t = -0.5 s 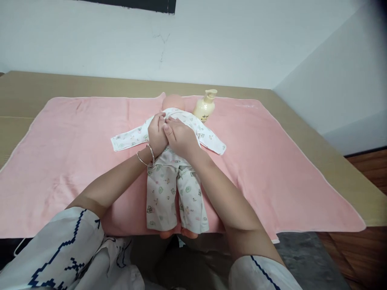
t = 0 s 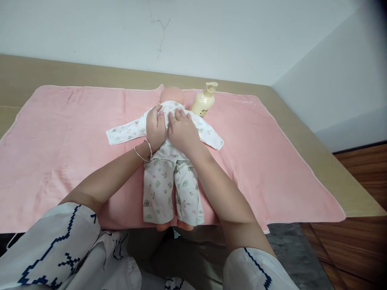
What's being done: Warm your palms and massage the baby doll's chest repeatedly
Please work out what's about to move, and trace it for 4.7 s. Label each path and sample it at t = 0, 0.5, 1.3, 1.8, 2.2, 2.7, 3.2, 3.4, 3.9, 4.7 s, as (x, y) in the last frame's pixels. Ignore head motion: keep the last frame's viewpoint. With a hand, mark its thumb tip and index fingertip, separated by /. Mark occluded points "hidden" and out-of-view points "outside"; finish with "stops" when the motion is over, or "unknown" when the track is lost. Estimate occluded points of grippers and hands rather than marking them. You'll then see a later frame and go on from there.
left hand: (161, 109)/(163, 107) (162, 111)/(164, 108) (171, 118)/(173, 114) (170, 119)/(170, 115) stops
right hand: (170, 124)/(169, 112) (164, 123)/(161, 114) (178, 117)/(175, 114) (175, 119)/(176, 118) (177, 118)/(177, 121) (177, 118)/(176, 116) (177, 119)/(178, 118) (178, 120)/(178, 118) (178, 119)/(179, 119) (177, 120)/(176, 122)

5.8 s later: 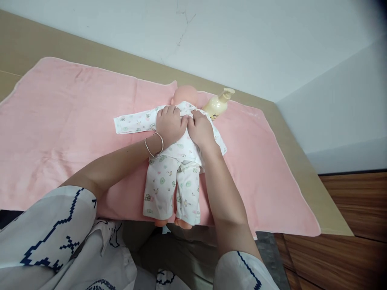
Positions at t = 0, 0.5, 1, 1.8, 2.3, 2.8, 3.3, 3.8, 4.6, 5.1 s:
left hand: (185, 116)/(182, 115) (184, 118)/(181, 116) (183, 118)/(181, 112) (182, 118)/(182, 114) (180, 116)/(181, 110) (180, 118)/(183, 112) (180, 117)/(182, 116) (181, 115)/(180, 106) (180, 109)/(178, 102) (175, 110)/(174, 106)
right hand: (190, 116)/(186, 116) (190, 117)/(187, 117) (190, 116)/(190, 111) (189, 117)/(185, 116) (189, 120)/(183, 123) (190, 116)/(186, 114) (188, 117)/(182, 111) (186, 121)/(180, 117) (185, 117)/(183, 106) (191, 116)/(185, 108)

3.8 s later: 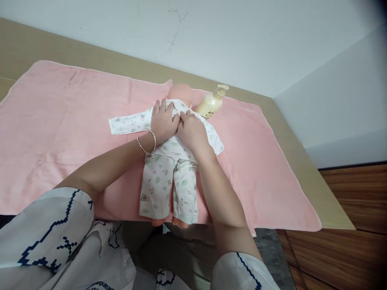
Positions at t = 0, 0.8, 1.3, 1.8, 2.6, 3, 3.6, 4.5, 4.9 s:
baby doll in white patterned pajamas: (173, 147) (172, 147) (171, 148) (166, 148) (161, 147) stops
left hand: (175, 114)/(175, 104) (174, 108)/(172, 101) (170, 109)/(168, 105) (159, 98)/(154, 105) (189, 61)/(207, 75) (195, 58)/(211, 74) (163, 87)/(184, 98) (145, 73)/(207, 74) (91, 34)/(166, 42)
right hand: (181, 119)/(175, 116) (179, 116)/(177, 105) (185, 114)/(179, 107) (184, 113)/(178, 109) (229, 82)/(228, 66) (216, 94)/(209, 81) (213, 90)/(203, 85) (111, 141)/(121, 14) (88, 159)/(101, 86)

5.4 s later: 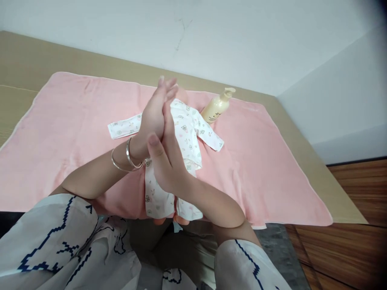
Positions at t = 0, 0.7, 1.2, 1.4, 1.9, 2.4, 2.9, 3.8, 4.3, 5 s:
left hand: (154, 77)/(178, 78) (170, 106)/(169, 101) (169, 106)/(169, 102) (167, 109)/(169, 104) (168, 115)/(168, 104) (176, 115)/(174, 107) (179, 122)/(177, 112) (174, 115)/(174, 109) (171, 113)/(171, 106) (176, 118)/(176, 112)
right hand: (157, 129)/(168, 85) (174, 112)/(176, 104) (182, 109)/(182, 108) (172, 117)/(175, 107) (181, 114)/(178, 115) (178, 114)/(180, 106) (180, 113)/(184, 103) (180, 114)/(180, 105) (181, 117)/(179, 118) (182, 116)/(178, 116)

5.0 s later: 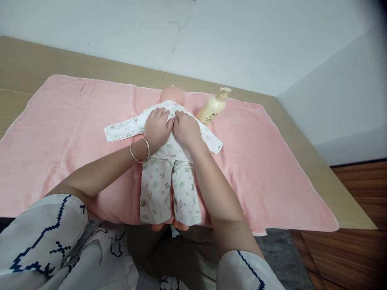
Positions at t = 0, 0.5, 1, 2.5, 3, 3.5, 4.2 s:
left hand: (171, 119)/(171, 113) (167, 117)/(170, 109) (169, 110)/(171, 105) (166, 114)/(169, 107) (170, 119)/(169, 110) (169, 125)/(170, 121) (169, 118)/(168, 108)
right hand: (177, 117)/(173, 118) (178, 120)/(172, 120) (170, 118)/(173, 108) (177, 117)/(176, 119) (180, 116)/(176, 118) (179, 117)/(178, 108) (176, 116)/(178, 107)

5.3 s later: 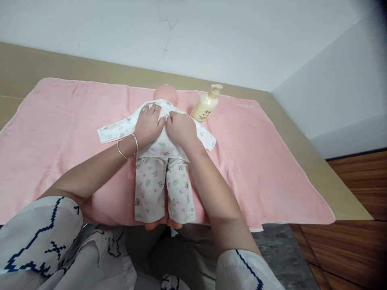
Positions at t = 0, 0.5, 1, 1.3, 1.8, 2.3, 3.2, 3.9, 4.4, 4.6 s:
left hand: (163, 117)/(162, 109) (160, 115)/(164, 109) (164, 123)/(166, 118) (160, 115)/(160, 106) (162, 115)/(160, 106) (164, 124)/(163, 118) (161, 118)/(160, 109) (160, 115)/(160, 109) (161, 117)/(160, 110) (155, 114)/(158, 110)
right hand: (169, 117)/(168, 121) (168, 117)/(168, 124) (166, 115)/(170, 106) (166, 123)/(163, 120) (166, 116)/(169, 106) (168, 115)/(169, 107) (163, 121)/(163, 123) (163, 123)/(161, 123) (177, 112)/(173, 101) (166, 119)/(159, 113)

